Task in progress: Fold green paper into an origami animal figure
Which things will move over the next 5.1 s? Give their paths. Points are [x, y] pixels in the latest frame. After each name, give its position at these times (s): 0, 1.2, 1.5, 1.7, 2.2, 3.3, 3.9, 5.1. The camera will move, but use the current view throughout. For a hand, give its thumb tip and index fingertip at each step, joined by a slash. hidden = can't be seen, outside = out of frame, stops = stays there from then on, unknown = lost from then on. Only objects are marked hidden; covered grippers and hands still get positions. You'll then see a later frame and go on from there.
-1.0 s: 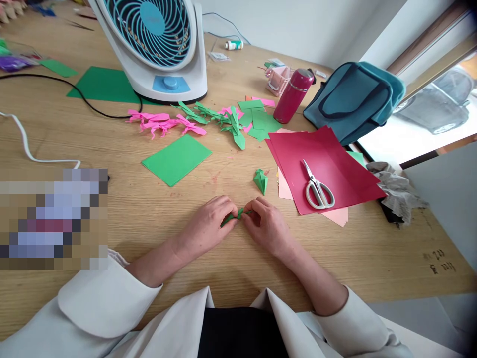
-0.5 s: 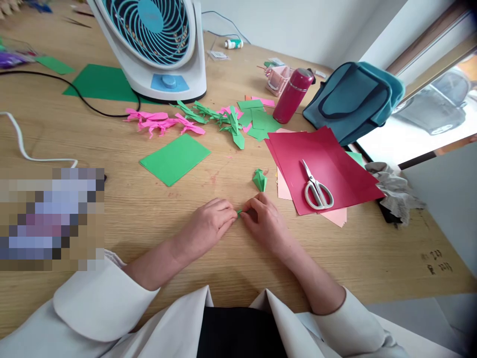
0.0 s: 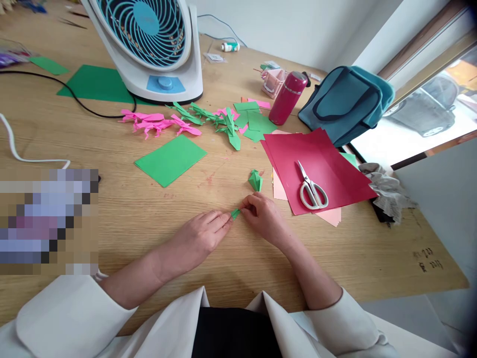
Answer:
right hand: [244, 210]/[241, 212] [238, 212]/[244, 213] [241, 212]/[242, 213] [239, 212]/[243, 214] [241, 214]/[240, 217] [240, 222]/[240, 227] [244, 226]/[241, 230] [248, 231]/[247, 235]

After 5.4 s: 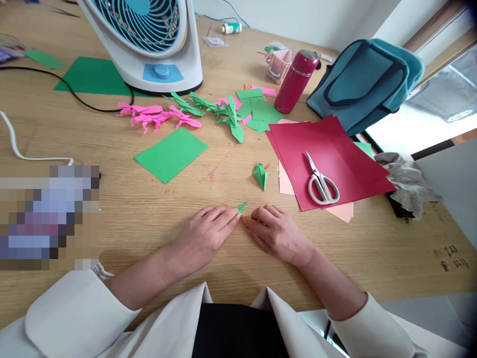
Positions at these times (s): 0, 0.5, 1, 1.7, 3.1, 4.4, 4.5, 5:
small green origami figure with thin pointed flaps: [241, 209] [240, 210] [235, 218] [239, 217] stops
left hand: [227, 227]/[241, 217] [228, 226]/[240, 219] [227, 223]/[238, 224] [236, 225]/[235, 229] [232, 213]/[226, 214] [236, 218]/[234, 222] [236, 219]/[232, 225] [236, 222]/[234, 226]

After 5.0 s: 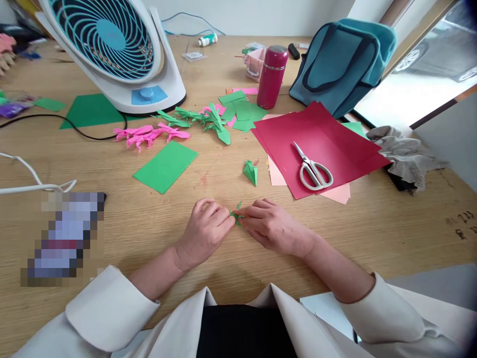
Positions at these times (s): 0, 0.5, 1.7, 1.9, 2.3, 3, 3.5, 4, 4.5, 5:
small green origami figure with thin pointed flaps: [236, 215] [234, 217] [232, 214] [233, 215] [232, 217] [241, 212] [226, 207] [212, 197] [215, 198] [217, 197]
left hand: [231, 219]/[230, 224] [226, 230]/[235, 224] [220, 235]/[236, 222] [219, 236]/[234, 223] [212, 239]/[225, 228] [230, 215]/[228, 218] [227, 211]/[222, 213] [215, 205]/[205, 210] [216, 204]/[215, 205] [213, 201]/[215, 204]
right hand: [244, 228]/[241, 228] [245, 229]/[242, 229] [243, 231]/[238, 226] [244, 229]/[240, 228] [244, 230]/[242, 229] [250, 214]/[249, 214] [227, 214]/[231, 214] [213, 208]/[222, 212] [214, 206]/[224, 210] [215, 203]/[223, 208]

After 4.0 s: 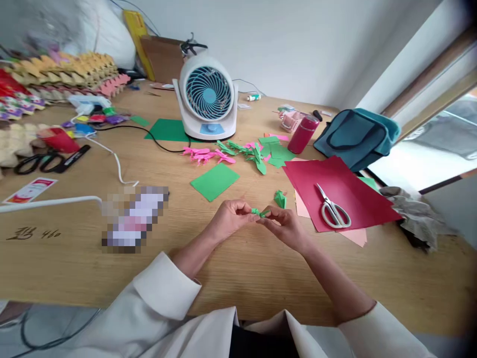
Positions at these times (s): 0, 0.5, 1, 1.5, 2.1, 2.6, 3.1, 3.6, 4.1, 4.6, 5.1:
left hand: [261, 218]/[249, 221] [260, 218]/[257, 219] [257, 215]/[256, 218] [256, 213]/[255, 218] [260, 214]/[256, 216] [261, 214]/[258, 214] [259, 216]/[255, 222] [256, 209]/[248, 214] [262, 217]/[253, 221] [259, 211]/[248, 216] [262, 216]/[251, 221]

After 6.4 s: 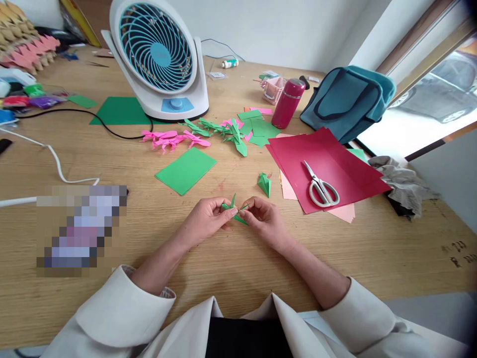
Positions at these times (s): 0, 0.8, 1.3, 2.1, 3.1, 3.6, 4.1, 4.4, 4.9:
left hand: [241, 212]/[237, 217] [235, 217]/[236, 219] [237, 216]/[235, 218] [240, 213]/[233, 214] [241, 214]/[234, 213] [243, 213]/[237, 207] [241, 212]/[235, 211] stops

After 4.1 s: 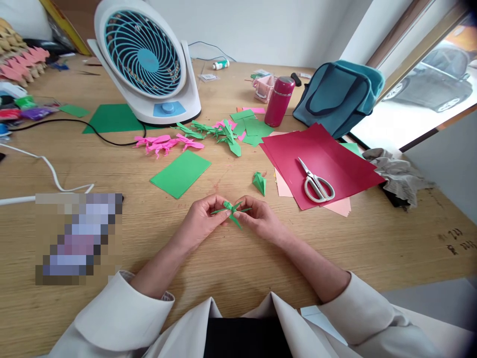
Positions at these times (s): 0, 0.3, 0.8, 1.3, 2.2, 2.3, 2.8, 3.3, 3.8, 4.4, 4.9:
small green origami figure with thin pointed flaps: [232, 211] [234, 210] [235, 211] [243, 204] [241, 206] [241, 207] [242, 206] [241, 205] stops
left hand: [235, 212]/[230, 211] [235, 211]/[229, 210] [233, 211]/[231, 213] [230, 210]/[234, 210] [232, 218]/[238, 219] [232, 218]/[238, 220] [232, 215]/[237, 217] [235, 212]/[232, 215] [236, 211]/[232, 212] [236, 212]/[236, 215] [237, 213]/[235, 217]
right hand: [233, 214]/[236, 213] [233, 213]/[236, 212] [230, 217]/[235, 214] [241, 202]/[246, 206] [240, 206]/[242, 210] [240, 206]/[243, 210] [241, 206]/[243, 208] [239, 205]/[243, 209] [238, 207]/[243, 210] [237, 207]/[243, 210] [235, 211]/[241, 211]

